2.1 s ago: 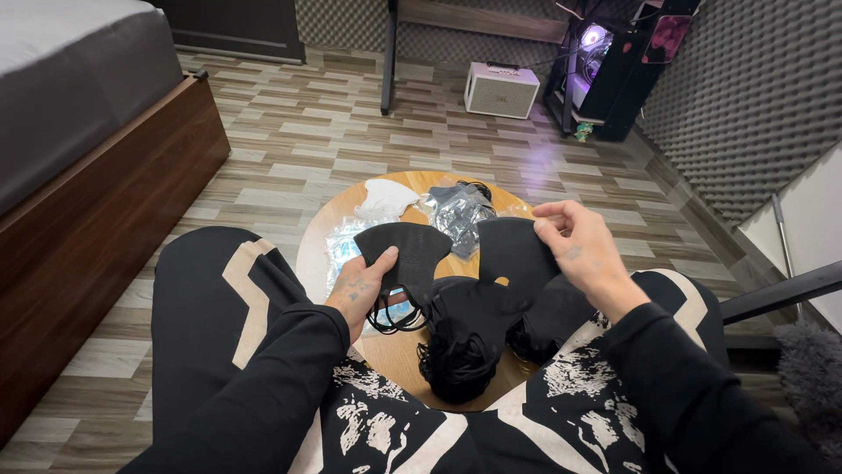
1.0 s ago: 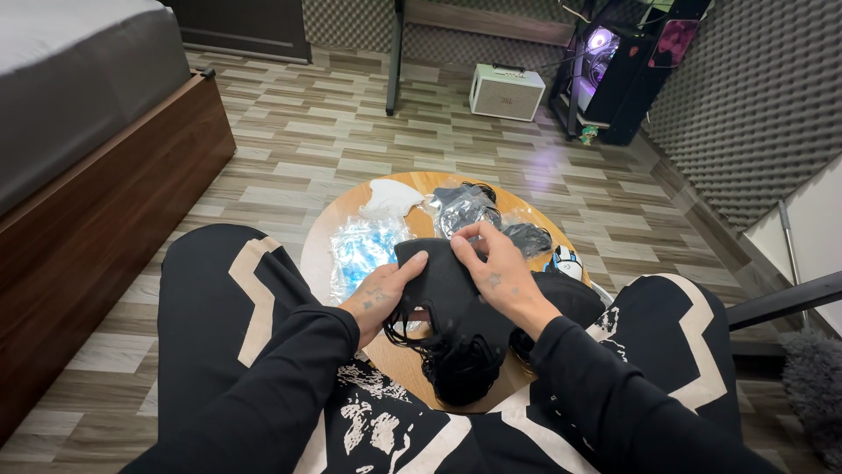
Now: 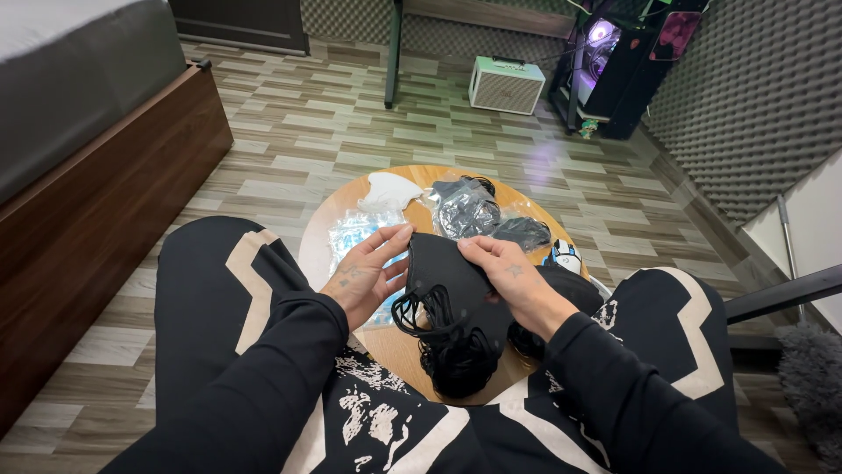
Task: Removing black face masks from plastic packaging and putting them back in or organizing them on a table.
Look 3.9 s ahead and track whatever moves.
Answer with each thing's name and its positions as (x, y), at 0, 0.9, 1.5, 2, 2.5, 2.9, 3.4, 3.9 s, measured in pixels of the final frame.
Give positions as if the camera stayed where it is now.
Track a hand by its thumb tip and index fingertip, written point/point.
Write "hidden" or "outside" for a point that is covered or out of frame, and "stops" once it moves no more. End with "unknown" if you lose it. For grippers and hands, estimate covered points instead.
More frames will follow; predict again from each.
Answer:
stack of black face masks: (443, 273) (431, 267) (405, 255) (409, 251) (408, 242) (432, 269) stops
black face mask: hidden hidden (470, 301) (511, 280) (437, 272) (439, 268) hidden hidden
left hand: (409, 231)/(416, 230) (425, 257)/(421, 271) (402, 246)/(396, 258) (405, 244)/(402, 257) (425, 257)/(427, 270) (412, 231)/(443, 265) (420, 227)/(429, 248) (402, 224)/(413, 224)
right hand: (462, 246)/(449, 256) (475, 236)/(467, 247) (486, 305)/(497, 280) (524, 257)/(526, 251) (448, 244)/(459, 243) (449, 240)/(461, 240) (451, 232)/(449, 242) (453, 242)/(444, 259)

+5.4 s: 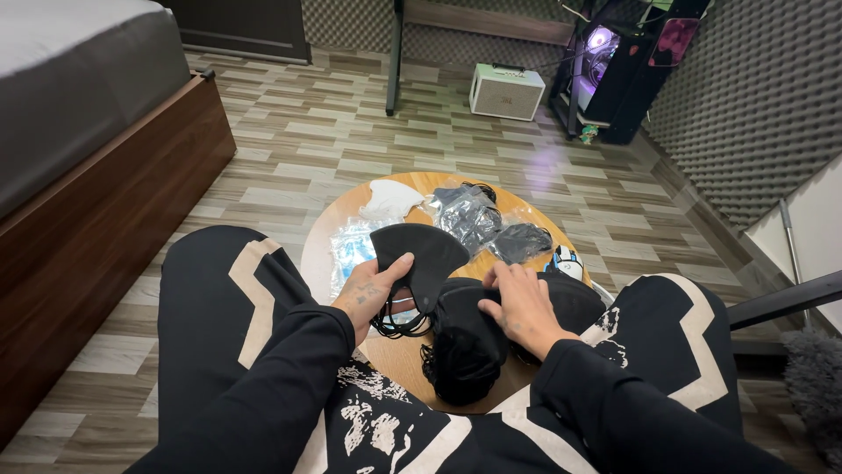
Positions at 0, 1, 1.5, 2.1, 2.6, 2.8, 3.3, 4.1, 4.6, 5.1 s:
stack of black face masks: (420, 255) (414, 251) (414, 242) (435, 272) (444, 278) (443, 279) (441, 278) (426, 261) stops
black face mask: (468, 305) (494, 288) (430, 282) (441, 272) hidden hidden hidden hidden hidden hidden
left hand: (419, 253)/(416, 268) (413, 249)/(412, 262) (431, 258)/(431, 273) (419, 240)/(444, 275) (431, 240)/(428, 253) (411, 237)/(417, 235) (404, 229)/(416, 234) (420, 253)/(418, 267) (425, 256)/(423, 271) (425, 256)/(424, 271)
right hand: (482, 307)/(489, 288) (508, 267)/(510, 257) (448, 257)/(452, 255) (458, 246)/(467, 246) (464, 247)/(458, 255) (468, 257)/(458, 266) (463, 255)/(448, 263) (483, 304)/(493, 287) (486, 308)/(500, 295) (495, 291)/(506, 283)

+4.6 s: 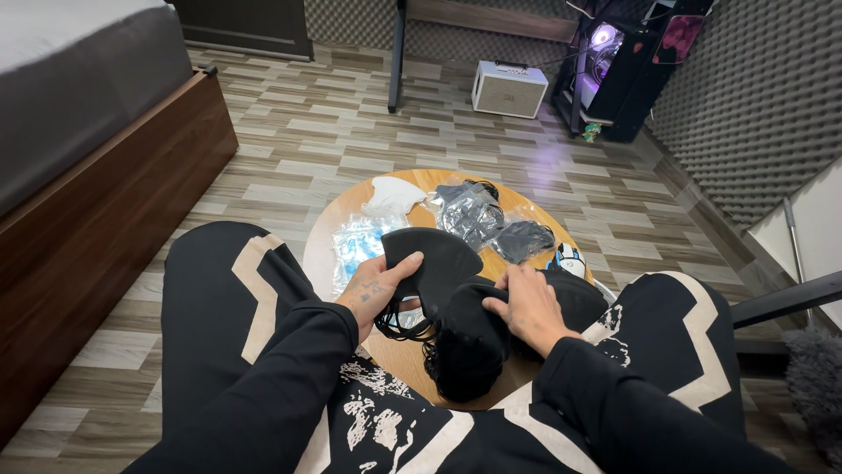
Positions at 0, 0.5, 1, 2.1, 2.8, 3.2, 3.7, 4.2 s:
stack of black face masks: (432, 261) (432, 260) (422, 253) (426, 262) (446, 275) (444, 275) (442, 274) (414, 244)
black face mask: (474, 307) (481, 299) (525, 264) (446, 267) hidden hidden hidden hidden
left hand: (426, 252)/(425, 266) (427, 251)/(425, 266) (416, 245)/(414, 259) (446, 253)/(447, 273) (434, 235)/(441, 256) (413, 232)/(420, 230) (438, 249)/(444, 266) (418, 240)/(412, 254)
right hand: (487, 304)/(501, 291) (496, 287)/(508, 280) (544, 245)/(540, 237) (461, 236)/(474, 243) (459, 245)/(458, 250) (455, 249)/(448, 260) (441, 236)/(440, 240) (483, 294)/(491, 274)

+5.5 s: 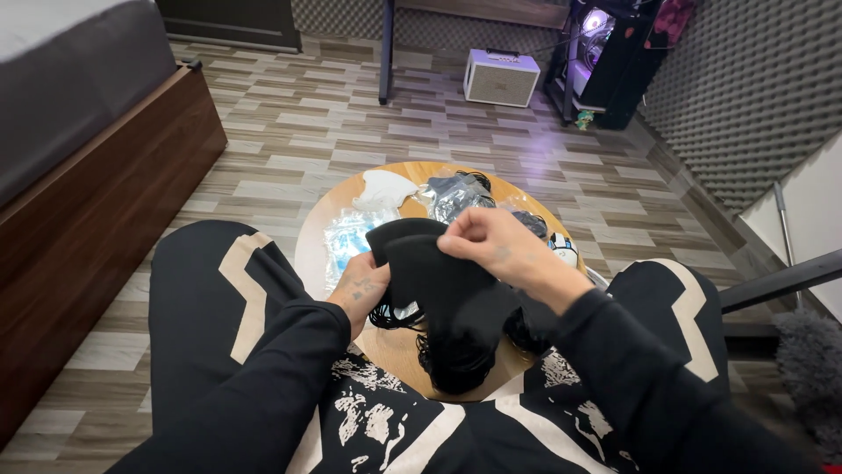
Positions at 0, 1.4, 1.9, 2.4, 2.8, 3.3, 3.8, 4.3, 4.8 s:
stack of black face masks: (401, 240) (433, 269) (436, 270) (436, 271) (430, 274) (433, 267) (399, 246) (415, 253) (416, 252)
left hand: (423, 250)/(415, 259) (399, 225)/(409, 225) (420, 237)/(428, 248) (403, 230)/(411, 232) (395, 230)/(406, 231) (410, 223)/(421, 252) (389, 232)/(388, 250) (410, 240)/(404, 257) (411, 240)/(406, 256)
right hand: (440, 244)/(448, 242) (453, 241)/(444, 253) (453, 236)/(446, 252) (461, 244)/(449, 261) (455, 248)/(444, 268) (453, 240)/(441, 254) (474, 280)/(486, 255) (485, 292)/(496, 278) (493, 266)/(497, 264)

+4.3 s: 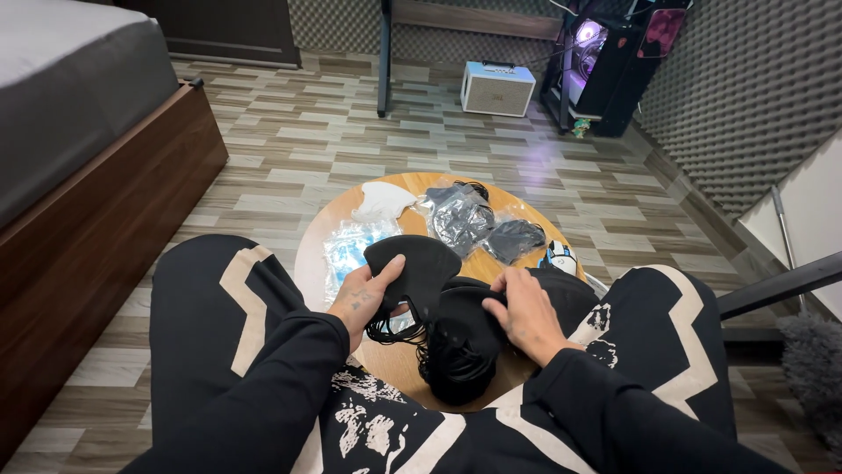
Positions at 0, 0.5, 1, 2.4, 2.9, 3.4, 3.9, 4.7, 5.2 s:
stack of black face masks: (416, 266) (417, 265) (409, 259) (432, 278) (431, 274) (419, 268) (417, 263) (407, 256) (406, 264)
black face mask: (467, 305) (471, 297) (488, 296) hidden hidden hidden hidden hidden hidden
black face mask: hidden hidden hidden hidden hidden hidden (465, 302) (506, 308) (430, 279)
left hand: (411, 253)/(405, 269) (412, 253)/(407, 269) (403, 249)/(400, 266) (402, 234)/(406, 237) (412, 231)/(416, 246) (413, 257)/(408, 269) (412, 257)/(404, 265) (404, 248)/(398, 258) (429, 261)/(425, 265)
right hand: (487, 303)/(498, 290) (494, 278)/(498, 276) (504, 266)/(499, 261) (451, 249)/(448, 267) (450, 247)/(443, 267) (473, 260)/(469, 267) (473, 307)/(486, 277) (504, 278)/(508, 275) (436, 256)/(447, 252)

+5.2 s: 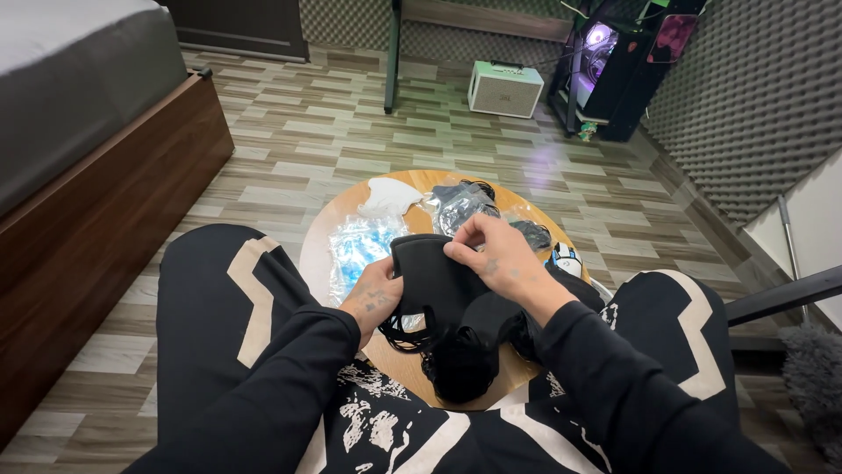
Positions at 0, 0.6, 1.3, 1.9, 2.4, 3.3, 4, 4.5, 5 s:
stack of black face masks: (416, 259) (434, 271) (443, 275) (444, 271) (432, 261) (415, 254) stops
black face mask: hidden hidden hidden hidden hidden (469, 300) (485, 278) (482, 289) (487, 304)
left hand: (440, 257)/(434, 261) (431, 247)/(436, 269) (411, 232)/(420, 232) (422, 232)/(441, 263) (428, 252)/(427, 274) (411, 250)/(406, 264) stops
right hand: (445, 252)/(455, 249) (454, 239)/(462, 239) (461, 250)/(452, 266) (455, 243)/(452, 257) (472, 225)/(455, 228) (487, 305)/(499, 277) (505, 265)/(508, 264) (510, 271)/(505, 265) (505, 284)/(493, 289)

